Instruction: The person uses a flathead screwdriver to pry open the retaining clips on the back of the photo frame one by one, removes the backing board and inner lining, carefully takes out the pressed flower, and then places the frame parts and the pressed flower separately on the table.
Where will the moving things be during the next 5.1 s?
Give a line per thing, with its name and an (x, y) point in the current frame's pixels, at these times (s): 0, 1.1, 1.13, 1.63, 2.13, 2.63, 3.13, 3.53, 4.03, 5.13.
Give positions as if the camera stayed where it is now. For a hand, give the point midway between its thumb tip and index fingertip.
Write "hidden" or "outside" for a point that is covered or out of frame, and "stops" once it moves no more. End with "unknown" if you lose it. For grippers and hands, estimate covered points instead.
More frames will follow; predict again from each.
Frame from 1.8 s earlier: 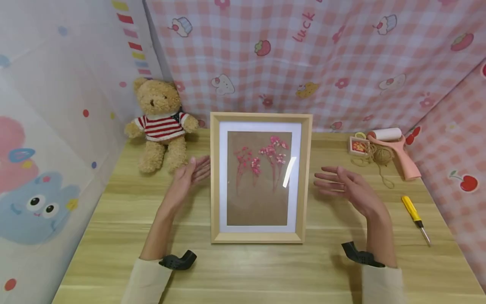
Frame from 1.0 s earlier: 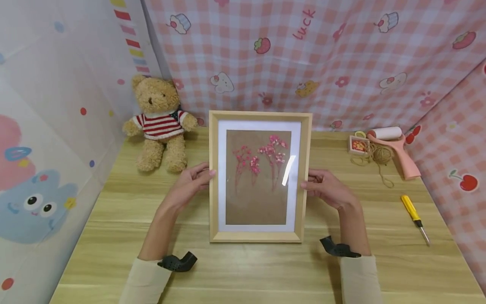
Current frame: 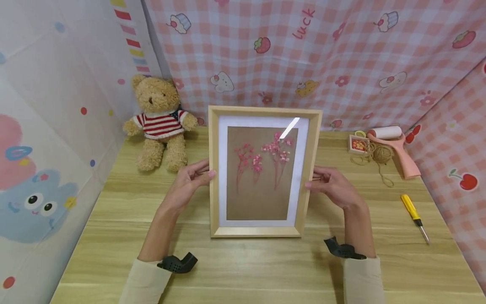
wooden photo frame with black backing: (260, 173) (263, 165) (263, 166) (267, 174) (268, 178) (264, 184) (260, 186) (259, 189) stops
left hand: (215, 166) (211, 173) (212, 173) (218, 165) (218, 167) (204, 173) (203, 171) (207, 173) (211, 172) (220, 175)

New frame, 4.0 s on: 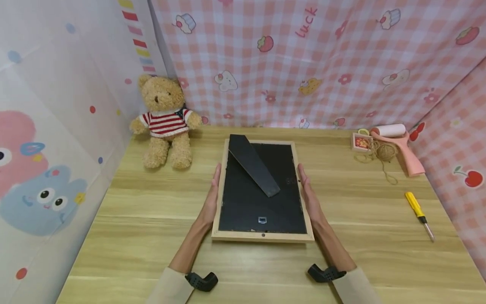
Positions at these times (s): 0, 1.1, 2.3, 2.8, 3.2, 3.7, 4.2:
yellow-handled flathead screwdriver: (419, 214) (419, 214) (419, 214) (398, 196) (380, 180) (356, 159) (335, 154)
left hand: (216, 170) (224, 172) (230, 169) stops
right hand: (300, 169) (289, 167) (376, 182) unknown

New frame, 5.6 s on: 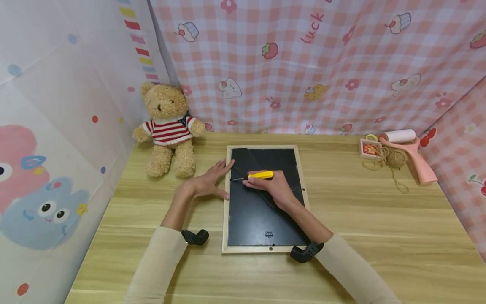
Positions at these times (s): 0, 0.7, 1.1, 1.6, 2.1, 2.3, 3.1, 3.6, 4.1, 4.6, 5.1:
wooden photo frame with black backing: (267, 197) (267, 197) (267, 197) (267, 197) (267, 197) (267, 197) (267, 197) (269, 197) (266, 194) (268, 189) (275, 186)
yellow-handled flathead screwdriver: (252, 177) (244, 175) (241, 173) (234, 171) (238, 164) (273, 161) (316, 159) (311, 152) (329, 163) (339, 179) (349, 203)
right hand: (248, 175) (239, 175) (237, 174) (230, 173) (236, 167) (263, 160) (298, 154) (297, 150) (314, 161) (324, 178) (331, 201)

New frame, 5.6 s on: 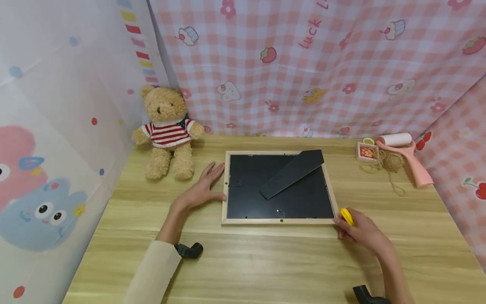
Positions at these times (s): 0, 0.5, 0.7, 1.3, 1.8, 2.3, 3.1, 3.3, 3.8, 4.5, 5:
yellow-handled flathead screwdriver: (350, 222) (344, 207) (331, 202) (284, 195) (261, 185) (250, 182) (245, 179) (241, 177) (236, 176) (225, 177) (243, 167)
right hand: (332, 220) (326, 200) (319, 193) (277, 192) (255, 183) (246, 181) (238, 180) (235, 179) (231, 179) (222, 179) (240, 171)

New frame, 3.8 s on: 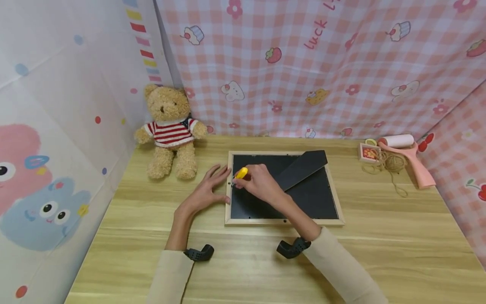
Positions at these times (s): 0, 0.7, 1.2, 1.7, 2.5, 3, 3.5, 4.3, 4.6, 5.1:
wooden photo frame with black backing: (282, 187) (282, 187) (282, 187) (282, 187) (282, 187) (280, 191) (279, 197) (283, 204) (285, 206) (285, 208)
yellow-handled flathead screwdriver: (239, 177) (229, 177) (247, 167) (355, 185) (338, 158) (344, 159) (348, 179) (346, 224) (345, 245) (356, 204)
left hand: (232, 182) (231, 184) (232, 183) (230, 186) (229, 210) (222, 214) (230, 205) (240, 188) (245, 182) (245, 189)
right hand: (234, 179) (226, 179) (244, 172) (331, 175) (319, 154) (329, 160) (332, 182) unknown

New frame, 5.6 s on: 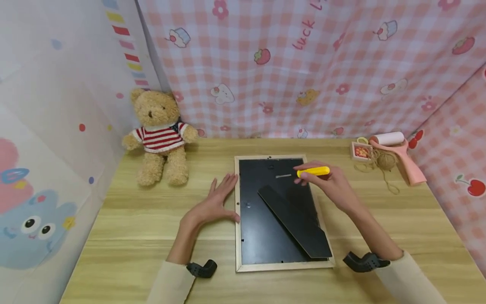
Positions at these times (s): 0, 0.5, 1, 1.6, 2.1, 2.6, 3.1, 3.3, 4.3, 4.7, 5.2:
yellow-handled flathead screwdriver: (302, 173) (274, 172) (261, 171) (254, 168) (249, 166) (242, 166) (239, 166) (240, 166) (283, 208) (272, 228) (266, 235)
left hand: (239, 194) (239, 193) (238, 192) (238, 192) (239, 193) (239, 192) (239, 192) (238, 192) (238, 205) (238, 211) (238, 210)
right hand: (296, 171) (268, 172) (255, 172) (248, 170) (243, 169) (238, 169) (237, 170) (237, 170) (274, 205) (264, 225) (259, 232)

